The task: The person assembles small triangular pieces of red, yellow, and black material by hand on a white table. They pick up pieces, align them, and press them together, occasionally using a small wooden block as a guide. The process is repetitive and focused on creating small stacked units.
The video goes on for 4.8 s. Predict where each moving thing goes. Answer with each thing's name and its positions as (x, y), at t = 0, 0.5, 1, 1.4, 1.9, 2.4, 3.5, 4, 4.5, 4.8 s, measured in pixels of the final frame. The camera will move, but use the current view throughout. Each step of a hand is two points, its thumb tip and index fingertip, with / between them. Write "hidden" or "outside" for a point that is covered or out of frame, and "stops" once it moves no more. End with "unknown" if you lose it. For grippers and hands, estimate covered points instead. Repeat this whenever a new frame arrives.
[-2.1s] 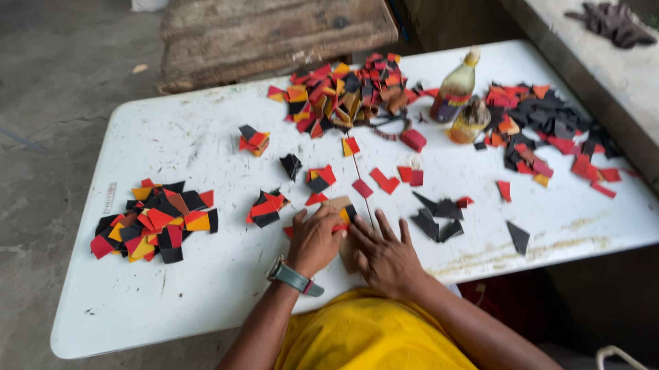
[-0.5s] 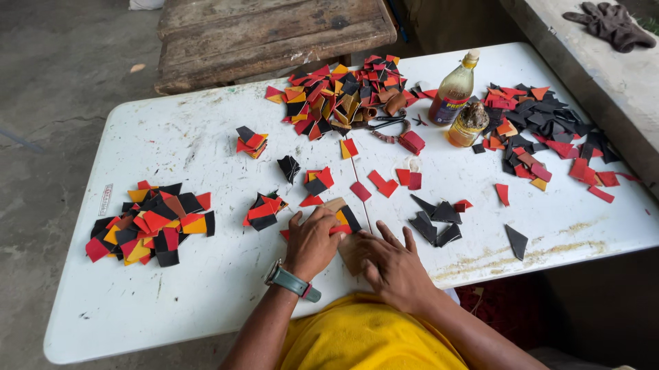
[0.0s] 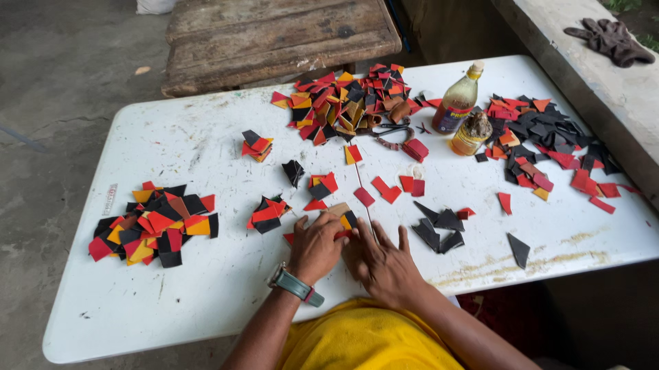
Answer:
red, yellow and black patchwork piece: (347, 223) (349, 224) (344, 218) (341, 229) (341, 234) (350, 222) (246, 208) (160, 211) (145, 216) (145, 216)
left hand: (344, 236)/(340, 227) (345, 239)/(341, 229) (343, 237)/(339, 227) (341, 238)/(340, 229) (341, 237)/(340, 228) (348, 228)/(339, 213) (240, 214)/(226, 196) (174, 210)/(169, 201) (268, 228)/(263, 212) (268, 228)/(259, 225)
right hand: (357, 258)/(354, 218) (373, 272)/(370, 234) (356, 248)/(349, 222) (353, 245)/(348, 216) (348, 241)/(346, 211) (382, 252)/(386, 216) (368, 251)/(362, 226) (377, 253)/(370, 238) (365, 264)/(355, 247) (362, 260)/(354, 245)

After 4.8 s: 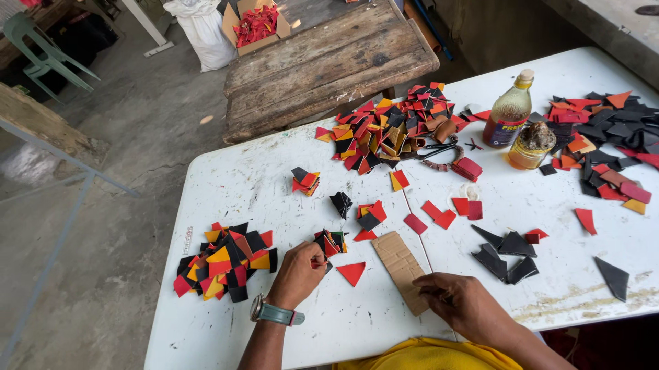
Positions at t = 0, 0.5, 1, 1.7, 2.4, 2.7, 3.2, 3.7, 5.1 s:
red and black rectangular patchwork piece: (320, 264) (317, 266) (309, 278) (314, 267) (313, 256) (326, 238) (388, 276) (394, 275) (400, 279)
left hand: (324, 265)/(316, 262) (316, 271)/(314, 249) (309, 276)/(314, 268) (310, 261)/(306, 258) (307, 248)/(307, 245) (317, 232)/(317, 226) (386, 268)/(384, 263) (394, 267)/(389, 261) (399, 285)/(389, 260)
right hand: (424, 300)/(414, 282) (400, 286)/(390, 268) (330, 265)/(315, 257) (331, 267)/(316, 253) (339, 285)/(316, 265) (338, 290)/(312, 262) (423, 311)/(415, 280) (421, 322)/(417, 295) (464, 338)/(458, 323)

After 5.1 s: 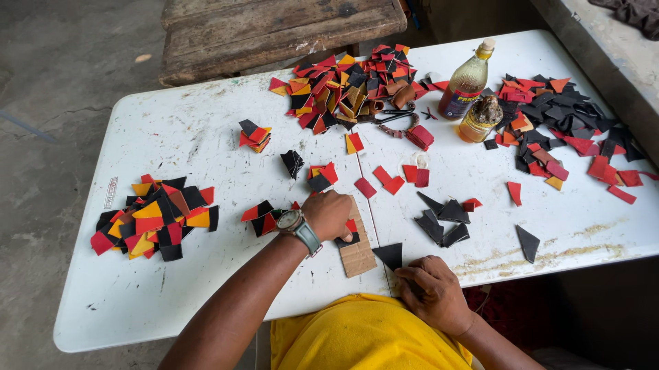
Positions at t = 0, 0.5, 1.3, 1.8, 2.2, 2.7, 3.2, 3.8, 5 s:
red and black rectangular patchwork piece: (349, 232) (350, 230) (349, 229) (348, 231) (349, 229) (347, 231) (347, 230) (348, 230) (347, 215)
small black leather piece: hidden hidden (434, 223) (422, 222) (422, 219) (405, 216) (361, 224) (359, 223) (370, 209)
left hand: (348, 239)/(341, 215) (350, 235)/(344, 218) (348, 236)/(342, 220) (346, 240)/(335, 224) (348, 236)/(338, 223) (345, 239)/(339, 223) (347, 237)/(344, 218) (346, 237)/(342, 219) (361, 223)/(359, 203)
right hand: (401, 284)/(398, 272) (401, 285)/(399, 272) (411, 279)/(408, 263) (424, 231)/(423, 218) (423, 231)/(425, 226) (409, 219)/(405, 213) (369, 224)/(365, 211) (364, 225)/(362, 211) (381, 221)/(372, 214)

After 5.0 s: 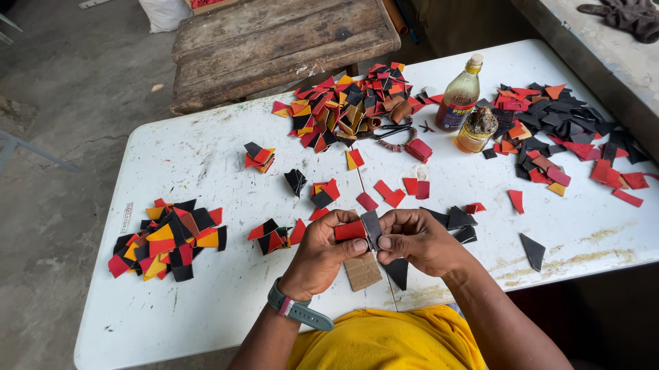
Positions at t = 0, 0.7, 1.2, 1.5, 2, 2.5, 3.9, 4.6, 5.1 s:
red and black rectangular patchwork piece: (350, 235) (348, 228) (347, 232) (347, 234) (355, 253) (357, 244) (350, 244) (359, 263) (357, 244)
small black leather piece: (372, 228) (378, 224) (374, 227) (373, 230) (377, 251) (379, 242) (373, 247) (379, 260) (379, 240)
left hand: (363, 243)/(361, 223) (365, 238)/(357, 210) (365, 239)/(353, 213) (362, 242)/(353, 216) (362, 247)/(362, 237) (358, 238)/(351, 228) (362, 238)/(360, 234) (362, 247)/(362, 233) (361, 243)/(348, 214)

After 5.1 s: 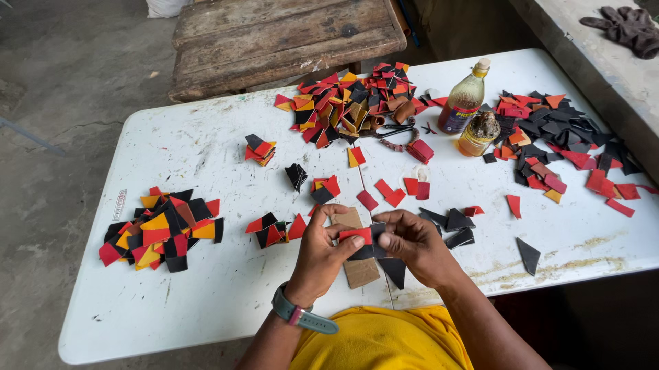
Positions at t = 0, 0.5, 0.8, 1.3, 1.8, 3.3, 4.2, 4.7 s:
red and black rectangular patchwork piece: (356, 243) (349, 238) (344, 238) (337, 237) (345, 236) (345, 243) (345, 241) (338, 244)
small black leather piece: (379, 239) (362, 237) (356, 235) (356, 234) (355, 234) (351, 244) (350, 245) (351, 238)
left hand: (361, 241)/(349, 212) (356, 241)/(346, 224) (349, 245)/(342, 231) (348, 244)/(341, 229) (347, 242)/(347, 233) (346, 244)/(343, 238) stops
right hand: (382, 239)/(376, 225) (371, 244)/(372, 224) (359, 259)/(353, 232) (350, 245)/(347, 221) (363, 239)/(359, 234) (359, 241)/(355, 236) (355, 235)/(351, 232) (355, 262)/(348, 235)

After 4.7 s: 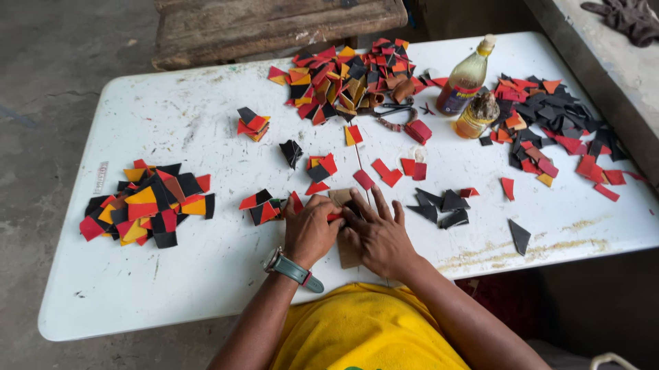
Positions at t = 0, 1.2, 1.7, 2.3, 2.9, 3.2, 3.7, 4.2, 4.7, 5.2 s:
red and black rectangular patchwork piece: (337, 218) (341, 217) (343, 217) (136, 195) (159, 206) stops
small black leather piece: (350, 212) (357, 212) (361, 209) (260, 202) (172, 195) stops
pointed black and red patchwork piece: (255, 199) (255, 199) (255, 199) (255, 199) (263, 197) (236, 174) (291, 206) (341, 225) (347, 223) (354, 222)
left hand: (343, 221)/(337, 212) (345, 216)/(338, 204) (348, 221)/(342, 204) (164, 197)/(142, 184) (264, 200)/(255, 196) (243, 177)/(239, 178) (290, 199)/(288, 195) (342, 220)/(341, 214) (347, 217)/(344, 214) (351, 222)/(353, 216)
right hand: (353, 236)/(345, 210) (372, 237)/(385, 201) (371, 214)/(359, 210) (369, 240)/(367, 232) (284, 245)/(269, 214) (285, 243)/(270, 211) (330, 225)/(323, 178) (389, 226)/(388, 178) (392, 271)/(375, 241) (387, 274)/(373, 246)

